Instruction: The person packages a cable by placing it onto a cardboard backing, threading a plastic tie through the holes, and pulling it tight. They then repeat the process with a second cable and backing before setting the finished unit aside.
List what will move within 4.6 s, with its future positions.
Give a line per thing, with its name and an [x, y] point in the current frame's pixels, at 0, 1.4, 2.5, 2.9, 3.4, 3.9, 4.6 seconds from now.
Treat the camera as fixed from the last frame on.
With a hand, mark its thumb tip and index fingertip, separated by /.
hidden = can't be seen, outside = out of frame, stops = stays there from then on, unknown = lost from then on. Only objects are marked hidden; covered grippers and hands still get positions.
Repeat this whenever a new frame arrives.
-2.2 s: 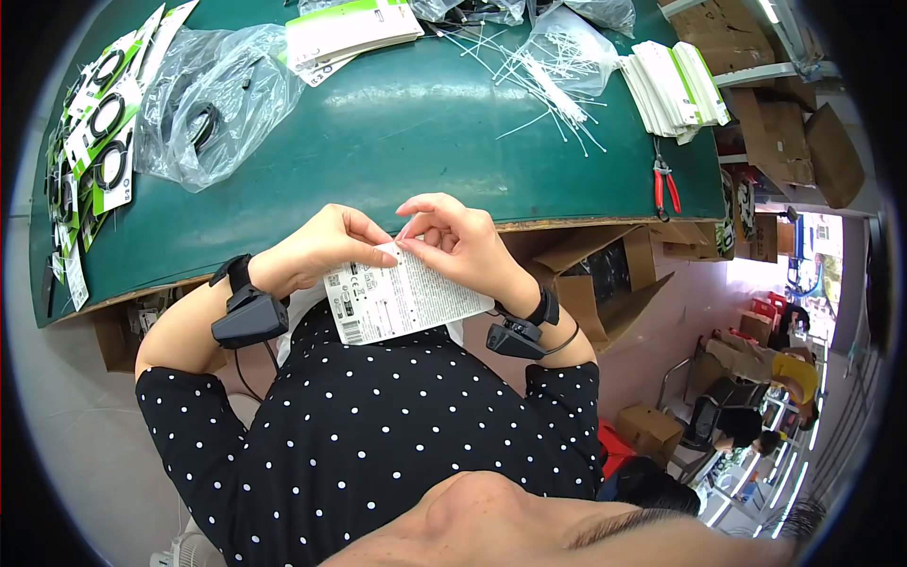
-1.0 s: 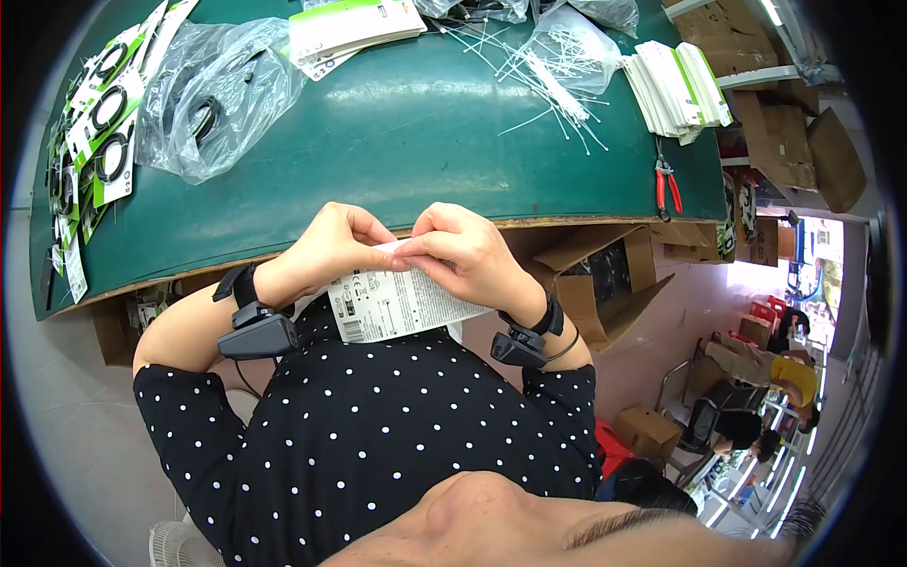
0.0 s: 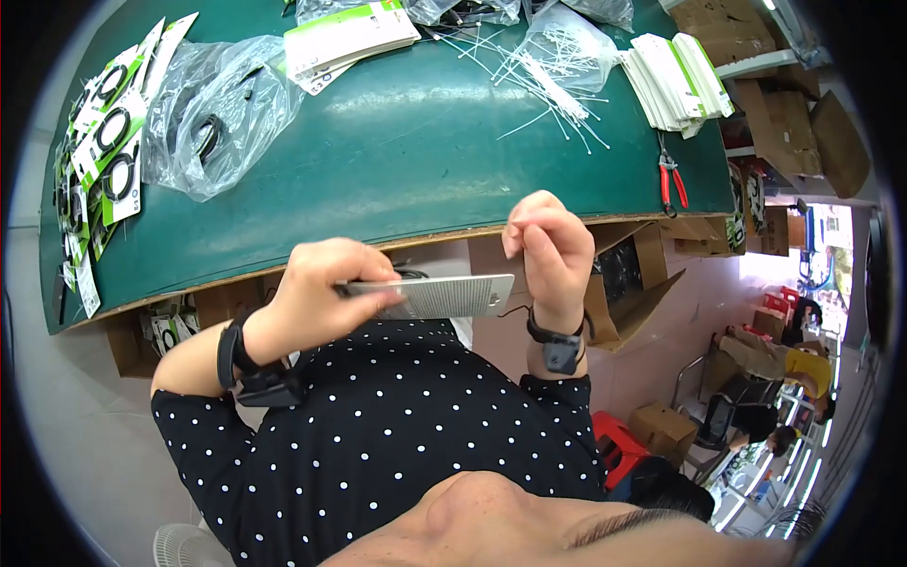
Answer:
green and white backing card: [425, 296] [421, 283] [406, 281] [404, 283] [410, 283] [416, 280] [393, 159]
coiled black cable: [401, 275] [394, 248] [391, 239] [390, 237] [389, 233] [392, 233] [350, 135]
white zip tie: hidden [443, 280] [402, 281] [399, 275] [399, 278] [398, 278] [365, 187]
right hand: [511, 235]/[500, 229] [444, 265]/[452, 255] [426, 276]/[417, 266] [423, 276]/[414, 266] [421, 274]/[412, 264] [425, 250]/[414, 250] [371, 233]/[369, 224]

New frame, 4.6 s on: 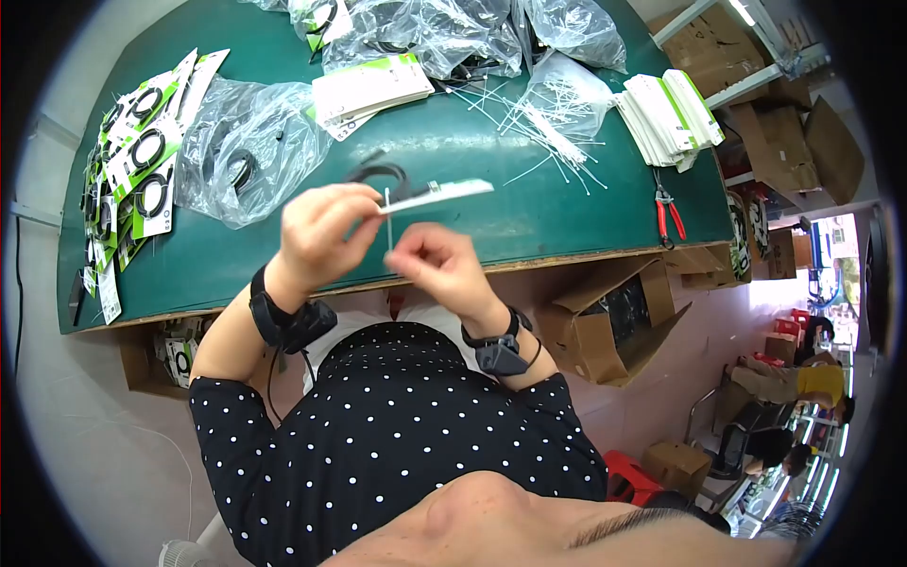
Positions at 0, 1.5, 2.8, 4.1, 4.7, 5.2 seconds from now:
green and white backing card: [414, 200] [406, 292] stops
coiled black cable: [378, 179] [393, 283] [406, 282] stops
white zip tie: [388, 224] [399, 308] [414, 305] stops
left hand: [375, 214]/[371, 209] [379, 329]/[386, 317] [388, 266]/[393, 253] [389, 276]/[385, 255] [401, 274]/[393, 258] [400, 276]/[394, 260]
right hand: [393, 264]/[391, 256] [431, 273]/[434, 253] [436, 315]/[432, 298] [413, 268]/[424, 249] [427, 274]/[435, 263] [423, 274]/[419, 259]

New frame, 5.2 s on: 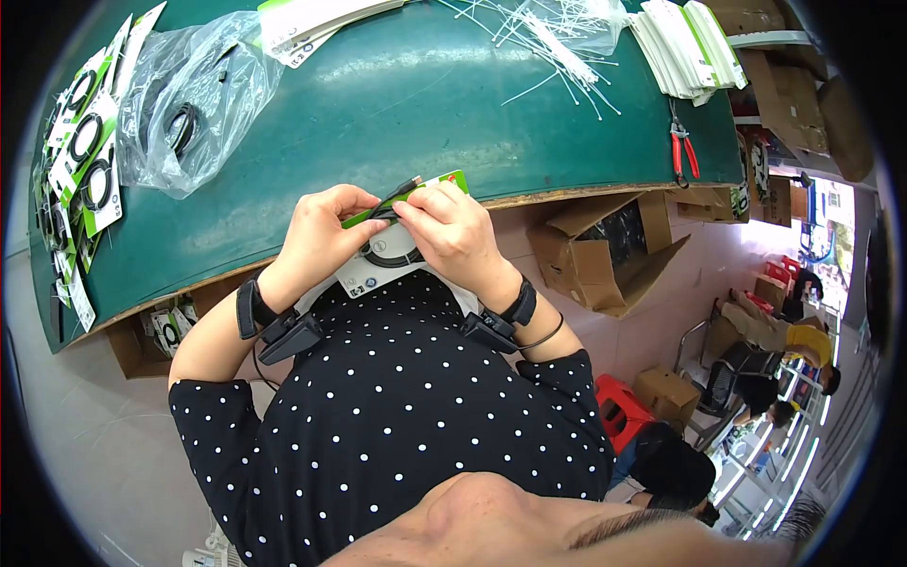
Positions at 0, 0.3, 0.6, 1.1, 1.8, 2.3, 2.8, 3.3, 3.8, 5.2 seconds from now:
green and white backing card: [390, 241] [388, 241] [389, 241] [388, 246] [396, 290] [395, 294] [396, 298] [397, 301] [397, 300] [392, 307]
coiled black cable: [391, 237] [390, 235] [389, 236] [387, 243] [383, 289] [384, 297] [386, 300] [387, 302] [388, 301] [381, 311]
white zip tie: [407, 259] [400, 258] [397, 257] [387, 263] [386, 323] [385, 330] [388, 332] [389, 334] [389, 332] [381, 342]
white zip tie: hidden hidden hidden hidden hidden hidden hidden [519, 62] [516, 74] [480, 160]
left hand: [379, 224]/[371, 204] [376, 224]/[370, 205] [377, 223]/[375, 204] [371, 232]/[376, 216] [367, 260]/[366, 245] [370, 274]/[369, 260] [373, 276]/[372, 260] [373, 280]/[373, 263] [374, 279]/[374, 262] [366, 288]/[367, 273]
right hand: [408, 220]/[401, 203] [409, 211]/[399, 196] [412, 213]/[400, 203] [409, 225]/[397, 216] [528, 90]/[530, 85] [552, 62]/[551, 59] [548, 64]/[549, 60] [525, 78]/[514, 67] [519, 98]/[505, 84] [469, 181]/[466, 167]

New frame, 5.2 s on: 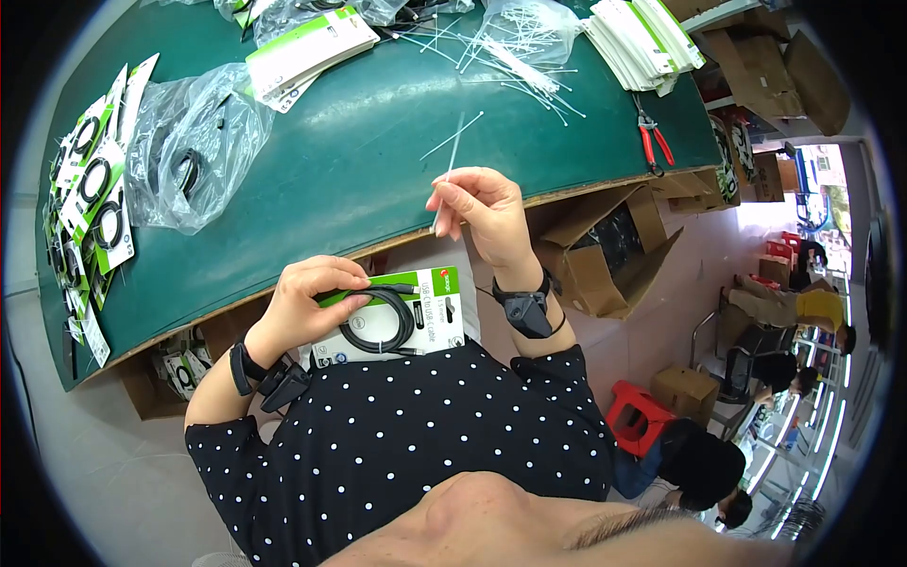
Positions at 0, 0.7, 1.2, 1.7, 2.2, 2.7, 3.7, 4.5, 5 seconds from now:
coiled black cable: [377, 319] [387, 323] [388, 339] [389, 342] [390, 344] [386, 321] stops
white zip tie: [380, 347] [384, 311] [388, 283] [392, 272] [396, 267] [395, 294] [394, 341] [397, 347] [395, 349]
white zip tie: [448, 173] [394, 289] [396, 292] [397, 296] [390, 302] hidden hidden [380, 280] [377, 272]
left hand: [363, 299]/[361, 285] [363, 321]/[369, 309] [355, 338]/[361, 333] [354, 351]/[361, 349] [356, 344]/[361, 340] [357, 316]/[362, 308] [371, 319]/[369, 302] [374, 308]/[372, 299] [372, 306]/[370, 297]
right hand: [441, 193]/[436, 181] [413, 271]/[403, 268] [413, 275]/[401, 269] [408, 289]/[401, 283] [404, 290]/[398, 281] [406, 302]/[394, 291] [406, 319]/[393, 302] [416, 312]/[398, 308] [398, 291]/[389, 299]

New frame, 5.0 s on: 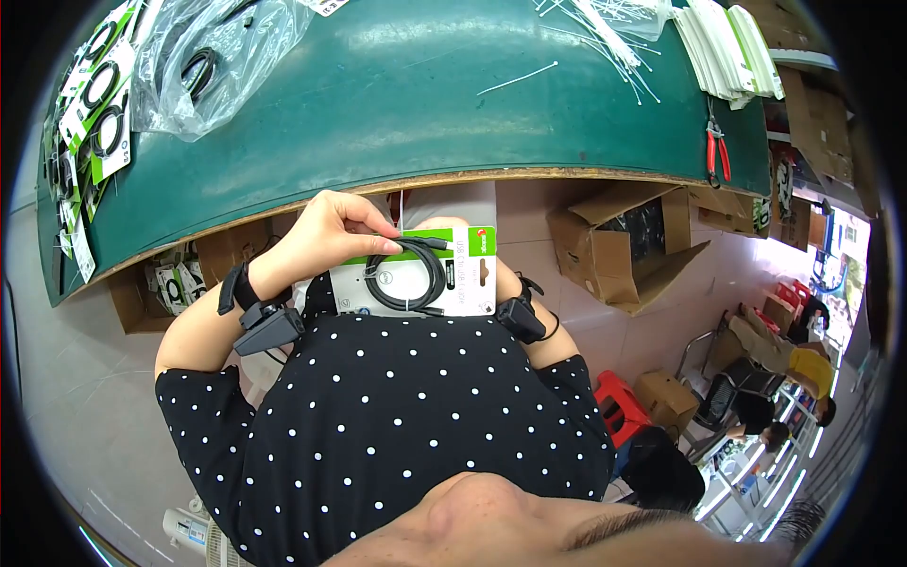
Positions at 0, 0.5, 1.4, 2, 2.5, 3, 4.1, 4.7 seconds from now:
green and white backing card: [414, 272] [413, 271] [413, 272] [404, 277] [386, 247] [379, 180] [394, 192] [397, 177]
coiled black cable: [405, 275] [405, 274] [404, 273] [398, 277] [377, 253] hidden hidden hidden
white zip tie: [407, 305] [406, 304] [405, 303] [403, 303] [379, 236] [349, 139] [375, 137] [375, 144]
white zip tie: [401, 211] [401, 206] [399, 237] [391, 237] [386, 242] [387, 266] [373, 252] [367, 216]
left hand: [388, 251]/[388, 239] [389, 249]/[388, 240] [390, 253]/[400, 235] [386, 249]/[393, 233] [371, 232]/[381, 211] [342, 235]/[361, 206] [355, 238]/[360, 228] [345, 205]/[346, 183]
right hand: [421, 238]/[409, 245] [421, 241]/[407, 241] [431, 235]/[418, 232] [406, 234]/[401, 221] [412, 264]/[400, 256] [378, 239]/[368, 233] [394, 272]/[391, 263] [394, 246]/[389, 237]

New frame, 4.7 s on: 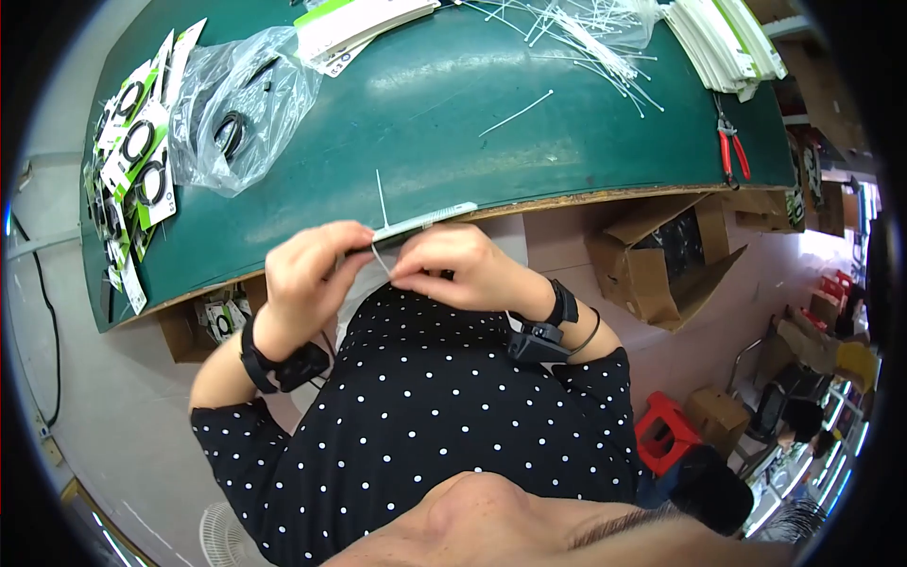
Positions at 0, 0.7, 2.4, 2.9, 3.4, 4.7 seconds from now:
green and white backing card: [404, 225] [404, 296] [404, 307] [406, 309] [415, 283] [426, 279]
white zip tie: [381, 198] [423, 315] [425, 326] [427, 330] [422, 319] [429, 324]
white zip tie: [381, 261] [399, 265] [401, 273] [400, 274] [392, 257] [393, 265]
left hand: [362, 253]/[359, 235] [392, 268]/[394, 261] [395, 277]/[401, 268] [397, 280]/[402, 271] [387, 265]/[391, 252] [381, 276]/[402, 264]
right hand: [407, 285]/[402, 278] [406, 270]/[401, 265] [412, 283]/[410, 278] [411, 287]/[409, 280] [471, 213]/[462, 203] [442, 286]/[434, 252]

